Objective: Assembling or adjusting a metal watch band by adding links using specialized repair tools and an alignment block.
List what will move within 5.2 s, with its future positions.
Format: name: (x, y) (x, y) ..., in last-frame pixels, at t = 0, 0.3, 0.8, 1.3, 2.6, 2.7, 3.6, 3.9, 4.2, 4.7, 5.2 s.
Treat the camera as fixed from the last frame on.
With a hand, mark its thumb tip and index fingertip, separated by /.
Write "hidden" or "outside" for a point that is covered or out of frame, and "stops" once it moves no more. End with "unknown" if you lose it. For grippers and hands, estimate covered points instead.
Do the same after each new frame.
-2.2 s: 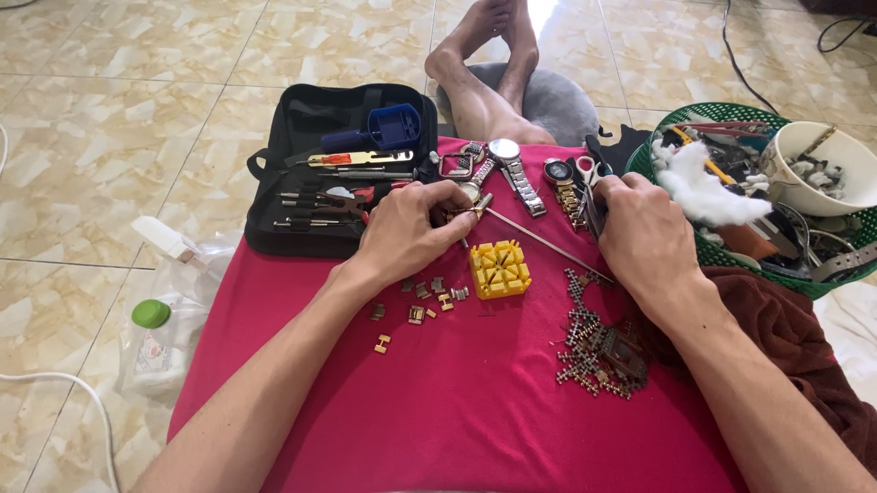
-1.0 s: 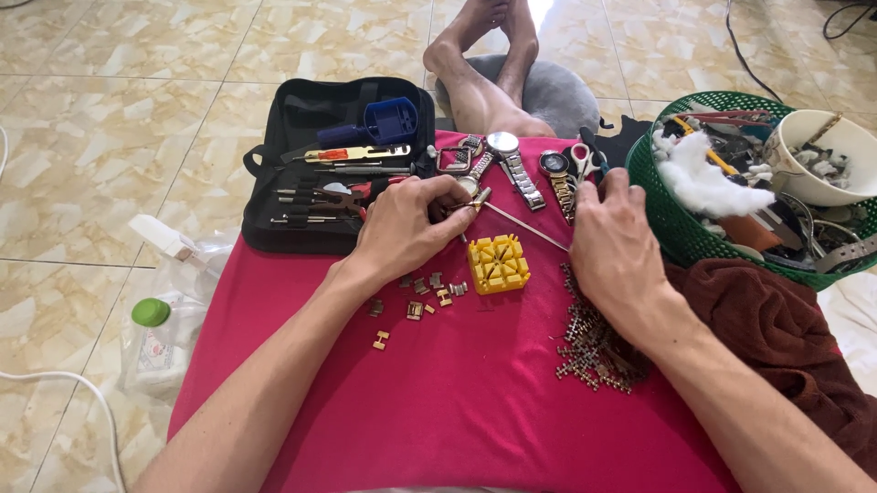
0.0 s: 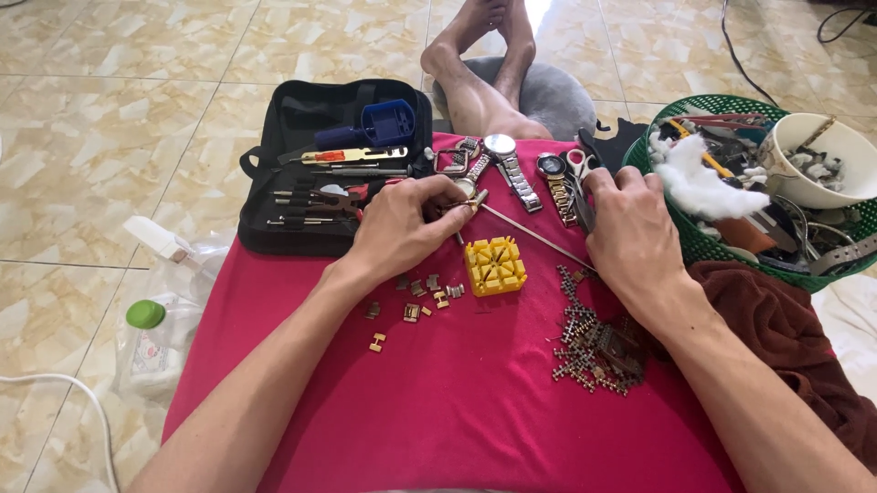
right hand: (613, 214)/(591, 188) (549, 195)/(532, 182) (498, 209)/(488, 194) (494, 209)/(495, 189) (474, 269)/(469, 256) (461, 279)/(456, 265) (417, 305)/(420, 300) (417, 303)/(420, 300) (421, 299)/(424, 296) (498, 199)/(489, 189) (502, 195)/(494, 193)

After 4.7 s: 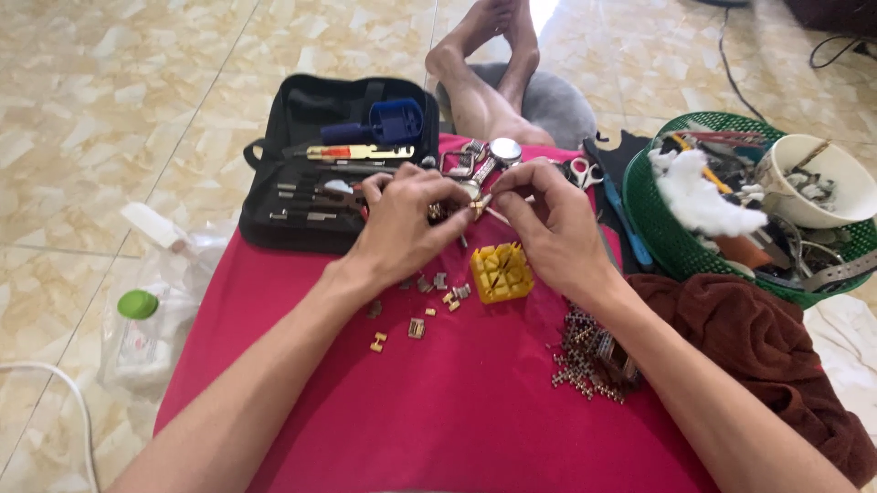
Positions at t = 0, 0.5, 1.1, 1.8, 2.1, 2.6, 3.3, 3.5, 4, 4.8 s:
yellow slotted alignment block: (502, 271) (502, 271) (502, 271) (502, 271) (502, 271) (502, 270) (487, 237) stops
small metal watchmaker's hammer: (535, 235) (535, 235) (535, 235) (535, 235) (535, 235) (535, 235) (535, 235) (535, 235) (535, 232) (556, 211)
right hand: (501, 201)/(492, 190) (504, 197)/(496, 194) (501, 203)/(490, 200) (491, 210)/(478, 198) (494, 212)/(481, 197) (506, 318)/(479, 254) (483, 266)/(489, 201) (504, 267)/(488, 203) (518, 222)/(520, 215) (538, 205)/(530, 191)

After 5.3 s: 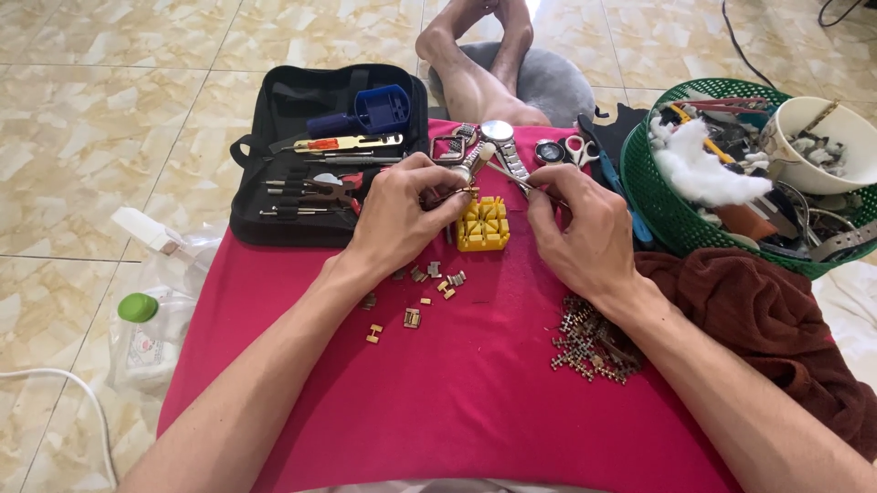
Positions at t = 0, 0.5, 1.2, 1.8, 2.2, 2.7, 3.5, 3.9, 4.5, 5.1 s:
small metal watchmaker's hammer: (537, 190) (531, 196) (530, 194) (532, 214) stops
left hand: (464, 199)/(466, 187) (467, 200)/(469, 188) (464, 198)/(468, 188) (451, 177)/(463, 169) (455, 179)/(467, 172) (456, 193)/(466, 187) (460, 193)/(467, 189) stops
right hand: (538, 191)/(525, 180) (528, 196)/(517, 191) (526, 194)/(517, 187) (534, 204)/(528, 195) (477, 187)/(473, 184) (478, 196)/(474, 193) (481, 196)/(478, 191) (491, 201)/(478, 192) (490, 176)/(483, 186) (478, 192)/(472, 187)

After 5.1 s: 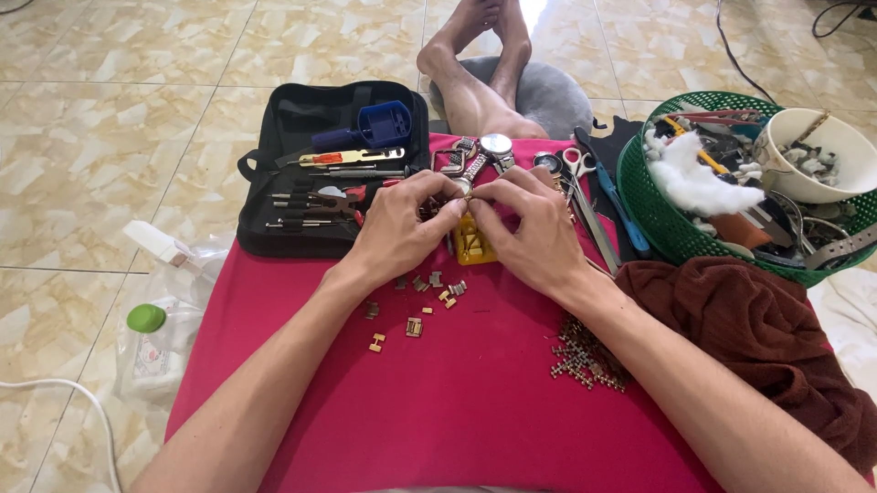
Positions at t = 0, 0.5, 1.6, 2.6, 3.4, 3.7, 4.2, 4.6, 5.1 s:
gold metal watch band: (444, 204) (445, 202) (454, 189) (449, 189) (426, 199) (434, 197) (441, 194) stops
gold H-shaped band link: (447, 299) (447, 299) (447, 299) (447, 299) (448, 300) (465, 256) (490, 192) (495, 185) (486, 185)
left hand: (461, 204)/(462, 203) (458, 204)/(465, 200) (445, 209)/(452, 174) (451, 196)/(458, 196) (448, 202)/(451, 198) (451, 203)/(459, 197) stops
right hand: (477, 202)/(472, 197) (473, 213)/(464, 186) (478, 194)/(472, 173) (468, 206)/(461, 179) (456, 310)/(446, 300) (465, 234)/(457, 208) (499, 192)/(499, 172) stops

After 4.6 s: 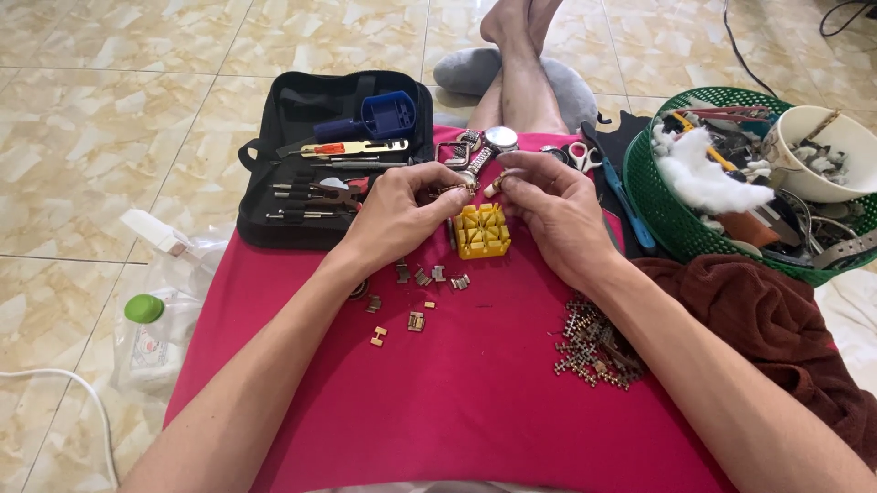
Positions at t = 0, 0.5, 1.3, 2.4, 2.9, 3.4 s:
gold metal watch band: (445, 190) (445, 191) (457, 191) (460, 181) stops
gold H-shaped band link: (499, 179) (489, 180) (484, 190) stops
left hand: (462, 196)/(469, 187) (461, 199)/(467, 189) (463, 200)/(471, 187) (459, 207)/(465, 166) (467, 200)/(463, 171) (463, 194)/(468, 162)
right hand: (501, 182)/(499, 158) (501, 187)/(500, 162) (493, 192)/(490, 174) stops

